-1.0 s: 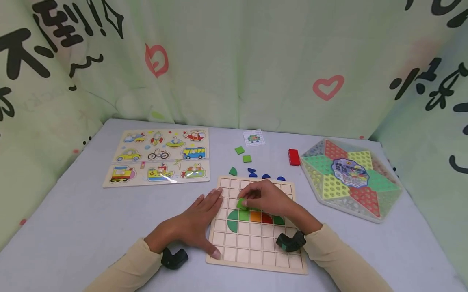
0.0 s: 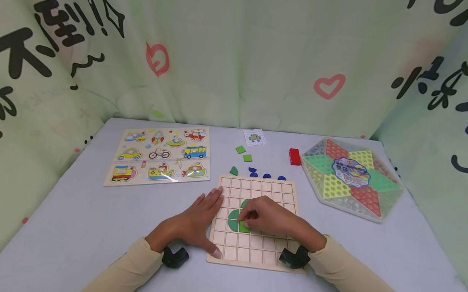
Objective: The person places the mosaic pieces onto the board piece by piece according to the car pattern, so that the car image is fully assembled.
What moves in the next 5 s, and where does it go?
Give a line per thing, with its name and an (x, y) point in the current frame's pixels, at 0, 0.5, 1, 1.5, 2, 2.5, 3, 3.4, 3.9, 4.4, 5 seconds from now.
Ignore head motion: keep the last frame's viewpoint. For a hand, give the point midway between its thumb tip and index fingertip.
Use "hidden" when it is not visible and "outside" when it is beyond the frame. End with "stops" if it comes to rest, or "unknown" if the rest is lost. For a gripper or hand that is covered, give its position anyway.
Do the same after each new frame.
light green square tile: (248, 158) (248, 158) (248, 158) (248, 158) (248, 158) (248, 158) (247, 159) (247, 158) (249, 157) (250, 165) (247, 187)
right hand: (248, 221) (248, 220) (249, 198) (255, 177) (258, 159) (257, 155) (254, 155) (252, 156) (254, 157) (255, 163) (253, 185)

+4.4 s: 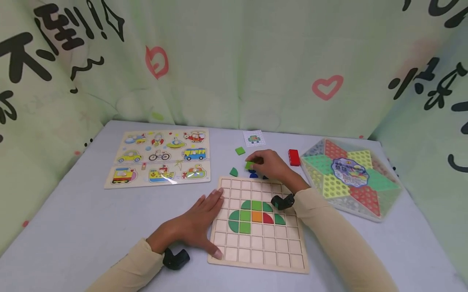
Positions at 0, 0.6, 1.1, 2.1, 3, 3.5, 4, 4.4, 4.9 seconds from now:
light green square tile: (249, 165) (247, 188) (248, 216) (256, 229) stops
right hand: (255, 164) (253, 186) (254, 212) (259, 225) (260, 211) (256, 191) (255, 169) (253, 156) (251, 150)

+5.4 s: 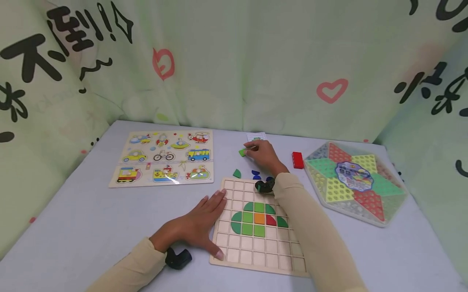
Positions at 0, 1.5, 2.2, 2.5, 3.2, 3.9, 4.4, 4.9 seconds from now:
light green square tile: (243, 152) (250, 155) (257, 166) (259, 172) (266, 190) (269, 215) (271, 229) (271, 233)
right hand: (251, 150) (255, 155) (262, 165) (264, 170) (271, 186) (273, 210) (274, 223) (274, 227)

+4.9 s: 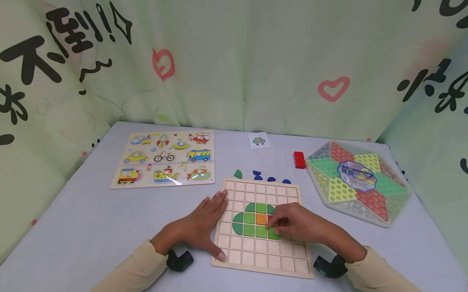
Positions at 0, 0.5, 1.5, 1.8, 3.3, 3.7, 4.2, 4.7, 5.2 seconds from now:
dark green quarter-circle tile: (238, 174) (238, 174) (238, 174) (238, 174) (237, 173) (236, 173) (238, 173) (241, 173) (257, 174)
right hand: (275, 228) (274, 228) (261, 205) (257, 194) (241, 170) (240, 171) (242, 171) (248, 170) (263, 171)

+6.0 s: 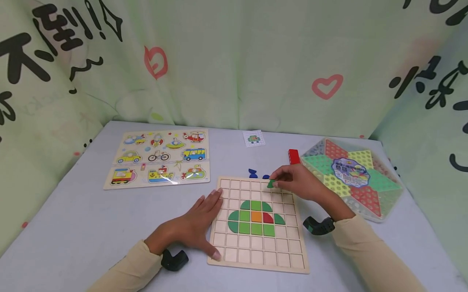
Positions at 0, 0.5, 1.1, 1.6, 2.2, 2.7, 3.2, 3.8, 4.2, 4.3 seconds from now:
dark green quarter-circle tile: (271, 184) (275, 206) (278, 231) stops
right hand: (278, 182) (280, 202) (283, 226) (281, 227) (281, 222) (286, 199) (287, 180) stops

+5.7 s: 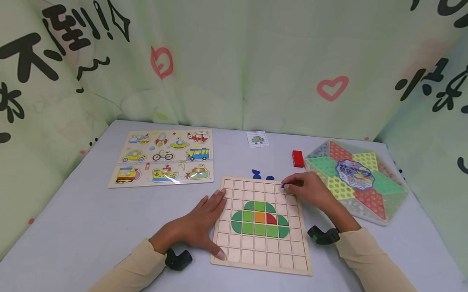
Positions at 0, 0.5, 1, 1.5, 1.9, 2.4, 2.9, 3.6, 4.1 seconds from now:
blue semicircle tile: (283, 186) (282, 191) (282, 186) (280, 195) (274, 217) (271, 242) (271, 245) stops
right hand: (289, 184) (288, 187) (285, 186) (284, 195) (278, 217) (274, 240) (274, 243) (275, 219) (278, 190)

